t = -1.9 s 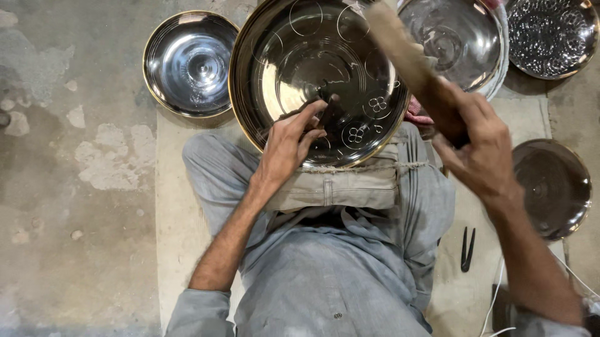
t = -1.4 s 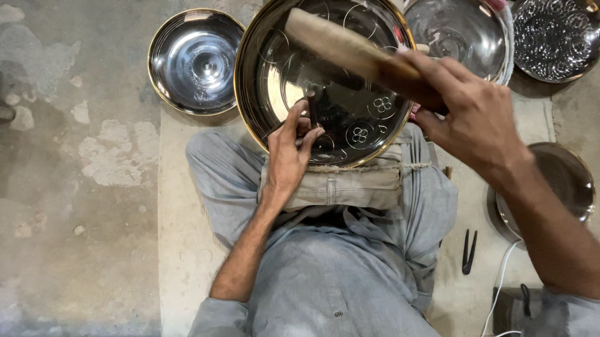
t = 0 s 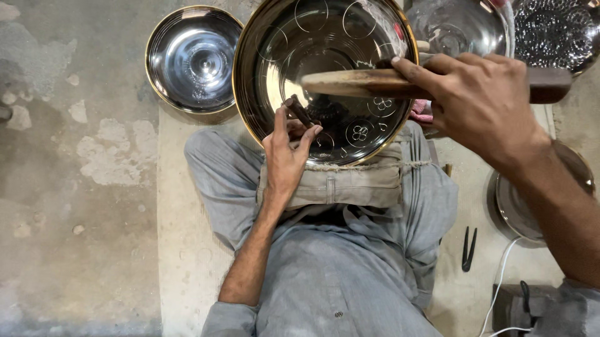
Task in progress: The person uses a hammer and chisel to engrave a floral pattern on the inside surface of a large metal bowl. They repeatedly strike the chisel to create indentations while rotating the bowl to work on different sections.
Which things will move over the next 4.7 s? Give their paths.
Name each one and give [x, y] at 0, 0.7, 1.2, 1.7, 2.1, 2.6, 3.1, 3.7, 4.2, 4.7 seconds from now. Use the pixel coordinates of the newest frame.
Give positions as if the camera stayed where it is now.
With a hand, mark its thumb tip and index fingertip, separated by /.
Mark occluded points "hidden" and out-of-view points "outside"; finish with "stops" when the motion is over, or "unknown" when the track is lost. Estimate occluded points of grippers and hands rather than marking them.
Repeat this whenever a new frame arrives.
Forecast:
wooden mallet stick: [427, 84] [364, 66] [367, 61] [420, 81] [373, 65] [397, 93] [402, 123] [415, 135] [404, 113] [396, 136]
small metal chisel: [302, 114] [300, 115] [305, 114] [307, 117] [314, 112] [328, 111] [336, 119] [338, 118] [335, 116] [333, 122]
left hand: [316, 125]/[297, 105] [318, 128]/[295, 111] [321, 130]/[300, 106] [321, 129]/[302, 104] [324, 130]/[310, 100] [327, 134]/[328, 99] [333, 137]/[345, 107] [325, 137]/[342, 105] [326, 141]/[336, 106] [329, 144]/[344, 112]
right hand: [425, 111]/[403, 64] [385, 78]/[354, 41] [400, 83]/[375, 34] [415, 104]/[385, 63] [411, 100]/[397, 50] [426, 127]/[421, 94] [434, 159]/[428, 115] [441, 167]/[443, 127] [418, 164]/[427, 117] [421, 164]/[418, 128]

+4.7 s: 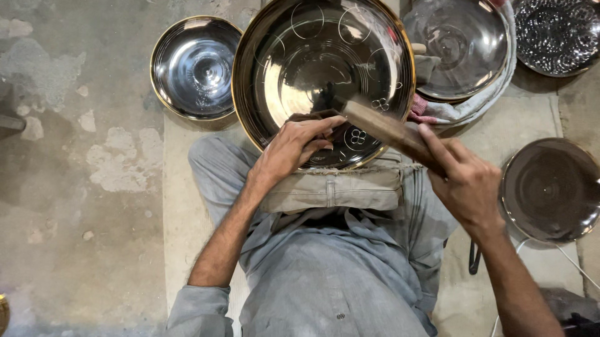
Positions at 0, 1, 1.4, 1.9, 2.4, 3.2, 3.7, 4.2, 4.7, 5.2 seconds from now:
wooden mallet stick: [398, 138] [404, 124] [417, 61] [409, 82] [388, 73] [423, 84] [408, 83] [384, 71] [390, 60] [396, 121]
small metal chisel: [335, 125] [331, 123] [322, 117] [311, 119] [301, 122] [304, 119] [306, 121] [306, 119] [325, 121] [328, 125]
left hand: [332, 147]/[345, 115] [327, 145]/[336, 111] [323, 140]/[319, 107] [317, 139]/[306, 110] [316, 140]/[293, 115] [318, 138]/[298, 111] [320, 139]/[297, 111] [320, 138]/[297, 111] [328, 144]/[323, 110] [330, 147]/[331, 111]
right hand: [425, 165]/[421, 129] [435, 155]/[431, 115] [428, 114]/[443, 61] [411, 90]/[392, 58] [402, 74]/[358, 55] [414, 108]/[390, 73] [401, 87]/[374, 68] [405, 94]/[382, 63] [418, 117]/[420, 60] [435, 154]/[418, 115]

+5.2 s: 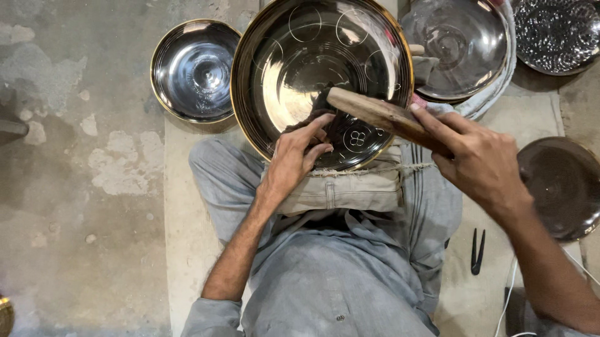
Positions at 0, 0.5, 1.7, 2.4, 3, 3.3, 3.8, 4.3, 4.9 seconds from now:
wooden mallet stick: [396, 122] [425, 124] [405, 165] [411, 115] [441, 96] [448, 143] [432, 174] [412, 194] [445, 189]
small metal chisel: [328, 126] [339, 128] [348, 141] [321, 111] [341, 124] [365, 137] [372, 151] [374, 159] [370, 151]
left hand: [330, 148]/[331, 113] [331, 150]/[339, 116] [330, 161]/[354, 132] [317, 134]/[320, 99] [346, 142]/[360, 107] [348, 151]/[377, 131] [349, 153]/[384, 142] [347, 146]/[382, 148] [346, 149]/[379, 141]
right hand: [435, 154]/[417, 115] [436, 164]/[449, 115] [421, 199]/[428, 168] [390, 142]/[411, 120] [414, 127]/[433, 103] [416, 177]/[438, 161] [409, 204]/[433, 191] [405, 219]/[420, 201] [411, 210]/[431, 202]

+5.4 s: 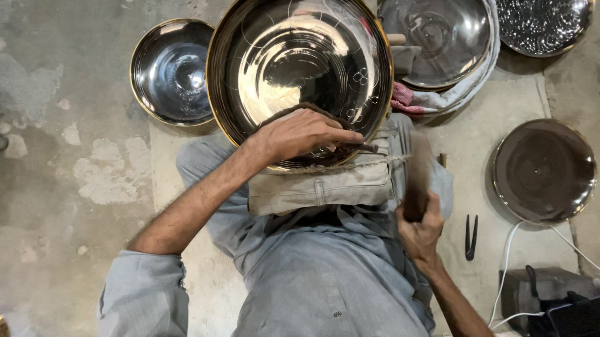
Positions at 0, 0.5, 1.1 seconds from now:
wooden mallet stick: [417, 178] [422, 138] [405, 93]
small metal chisel: [360, 146] [344, 123] [329, 111]
left hand: [339, 142]/[366, 134] [332, 142]/[351, 111] [325, 136]/[327, 104]
right hand: [403, 201]/[420, 188] [413, 179]/[438, 150] [433, 125]/[436, 78]

